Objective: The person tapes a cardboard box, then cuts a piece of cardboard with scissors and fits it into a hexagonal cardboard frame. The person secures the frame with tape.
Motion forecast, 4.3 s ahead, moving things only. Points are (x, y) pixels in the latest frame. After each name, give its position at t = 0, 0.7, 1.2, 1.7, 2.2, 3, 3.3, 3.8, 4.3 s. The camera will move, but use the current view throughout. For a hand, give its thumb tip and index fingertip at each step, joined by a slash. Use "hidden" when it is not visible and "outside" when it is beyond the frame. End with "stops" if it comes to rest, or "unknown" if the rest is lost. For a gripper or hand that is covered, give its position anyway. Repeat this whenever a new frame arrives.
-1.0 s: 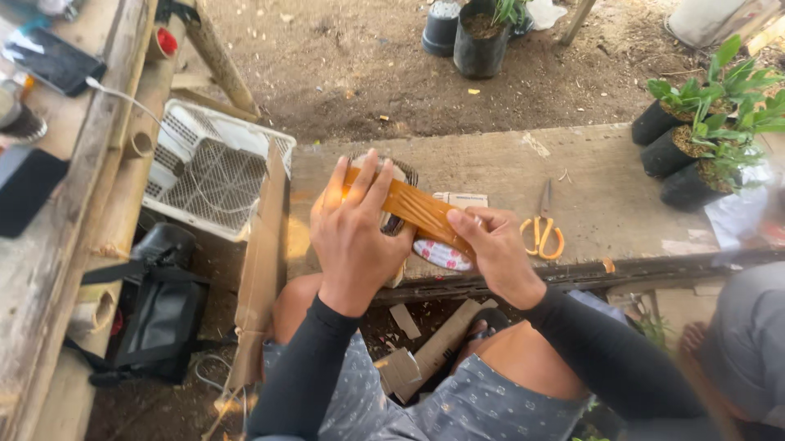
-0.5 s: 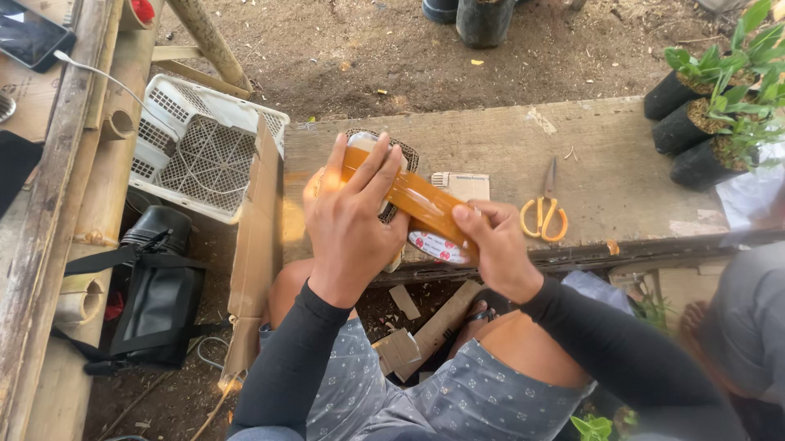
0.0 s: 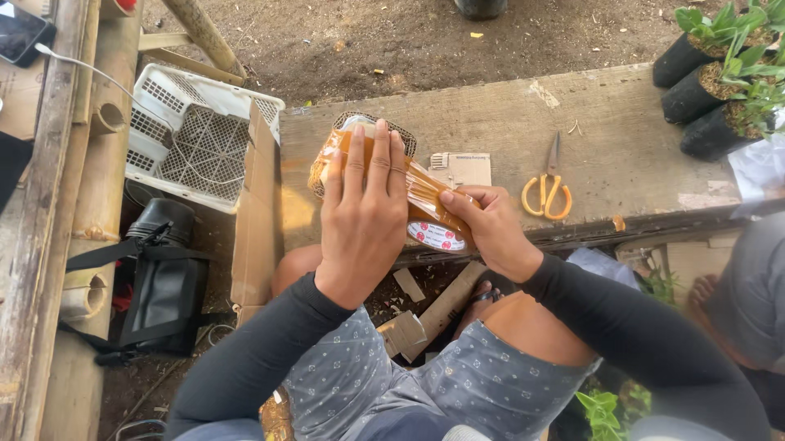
tape-wrapped cardboard box: (358, 153) (361, 159) (363, 159) (356, 173) (358, 146) (355, 140) stops
roll of brown packing tape: (440, 225) (439, 230) (344, 257) (344, 257) (344, 257) (363, 236) (361, 240) (365, 239) (361, 250)
small metal cutter blade: hidden hidden hidden (449, 218) (449, 218) (449, 218) (445, 208) (438, 192) (445, 100)
left hand: (394, 185)/(391, 132) (394, 210)/(406, 159) (365, 187)/(341, 139) (320, 167)/(324, 129) (311, 150)/(299, 109) (373, 247)/(365, 204) (368, 247)/(363, 204) (391, 262)/(369, 207) (385, 273)/(365, 215)
right hand: (448, 196)/(440, 212) (451, 204)/(432, 211) (403, 196)/(368, 77) (364, 222)/(369, 91) (355, 193)/(360, 93) (421, 130)/(420, 118) (449, 214)/(454, 198) (450, 194)/(449, 192) (468, 114)/(468, 97)

